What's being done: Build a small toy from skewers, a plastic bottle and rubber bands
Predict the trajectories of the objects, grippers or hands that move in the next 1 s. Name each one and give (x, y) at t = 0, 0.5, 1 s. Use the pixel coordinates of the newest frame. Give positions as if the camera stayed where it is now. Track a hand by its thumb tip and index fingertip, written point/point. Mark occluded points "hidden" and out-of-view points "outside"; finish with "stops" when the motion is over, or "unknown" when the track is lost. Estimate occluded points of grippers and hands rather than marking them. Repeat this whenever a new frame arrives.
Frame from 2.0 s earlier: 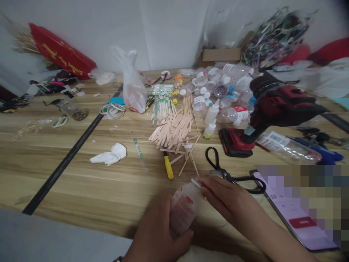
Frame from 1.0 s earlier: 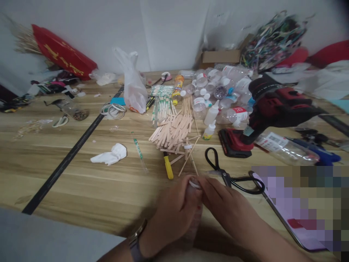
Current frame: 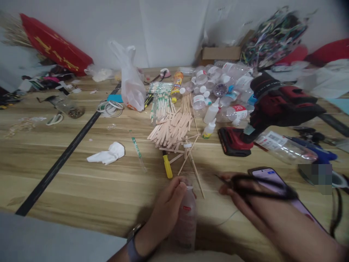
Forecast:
small translucent plastic drink bottle with printed label and white neck ring: (187, 220) (189, 220) (196, 228)
black loop-handled scissors: (248, 186) (211, 221) (214, 222)
left hand: (184, 182)/(190, 191) (187, 185)/(195, 190) (205, 204)/(206, 197)
right hand: (234, 189)/(223, 186) (224, 210)/(200, 191) (224, 204)/(203, 186)

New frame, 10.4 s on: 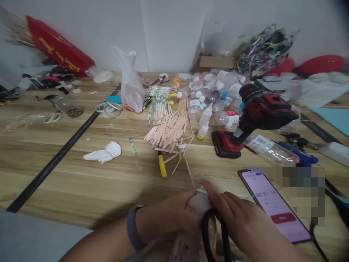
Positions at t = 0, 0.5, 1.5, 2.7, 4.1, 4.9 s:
small translucent plastic drink bottle with printed label and white neck ring: (190, 239) (189, 237) (187, 234) (189, 231) hidden (197, 218)
black loop-handled scissors: (214, 221) (207, 196) (221, 197) (219, 227) (214, 216) (215, 218)
right hand: (230, 209)/(201, 180) (219, 200)/(199, 187) (209, 195)/(195, 190) (220, 219)/(205, 177) (216, 216)/(204, 174) (221, 200)/(207, 174)

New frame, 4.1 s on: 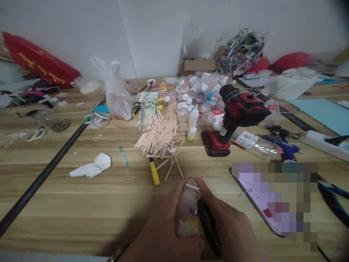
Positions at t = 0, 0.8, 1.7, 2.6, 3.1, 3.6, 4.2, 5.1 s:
small translucent plastic drink bottle with printed label and white neck ring: hidden (188, 225) (192, 219) (187, 224) (188, 220) (175, 210) (178, 205) (182, 213)
black loop-handled scissors: (207, 221) (206, 222) (204, 204) (200, 216) (206, 206) (209, 186) (192, 206) (200, 207)
right hand: (209, 219)/(193, 178) (212, 203)/(195, 178) (216, 200)/(191, 181) (212, 199)/(190, 182) (204, 197)/(184, 180) (193, 190)/(180, 181) (212, 189)/(190, 167) (220, 196)/(190, 173)

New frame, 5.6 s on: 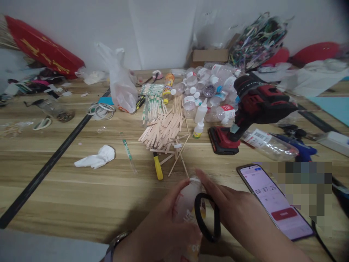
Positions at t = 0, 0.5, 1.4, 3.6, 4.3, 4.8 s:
small translucent plastic drink bottle with printed label and white neck ring: (188, 211) (187, 209) (185, 205) (194, 217) (199, 219) (189, 218)
black loop-handled scissors: (207, 207) (207, 201) hidden (230, 231) (224, 232) (228, 228)
right hand: (227, 197)/(197, 171) (219, 193)/(196, 176) unknown

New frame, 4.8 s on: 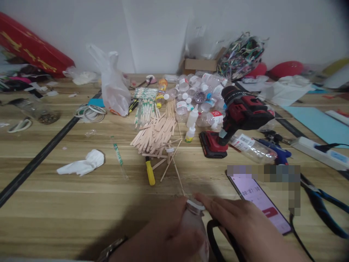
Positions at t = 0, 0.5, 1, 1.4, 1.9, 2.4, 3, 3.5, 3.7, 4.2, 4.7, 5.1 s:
small translucent plastic drink bottle with printed label and white neck ring: (181, 224) (173, 224) (179, 217) (193, 246) (192, 257) (139, 234) (142, 246) (144, 247) (124, 228) (177, 223) (179, 224) (181, 231)
black loop-handled scissors: (218, 231) (205, 177) (207, 180) stops
right hand: (222, 221)/(189, 195) (205, 181)/(202, 169) (201, 207)/(199, 200) (197, 258)/(188, 242) outside/(195, 256) (204, 252)/(192, 254) (200, 243)/(183, 256) (205, 251)/(182, 255) (191, 234)/(179, 225) (186, 223)/(170, 210) (185, 220)/(167, 201) (185, 224)/(170, 202)

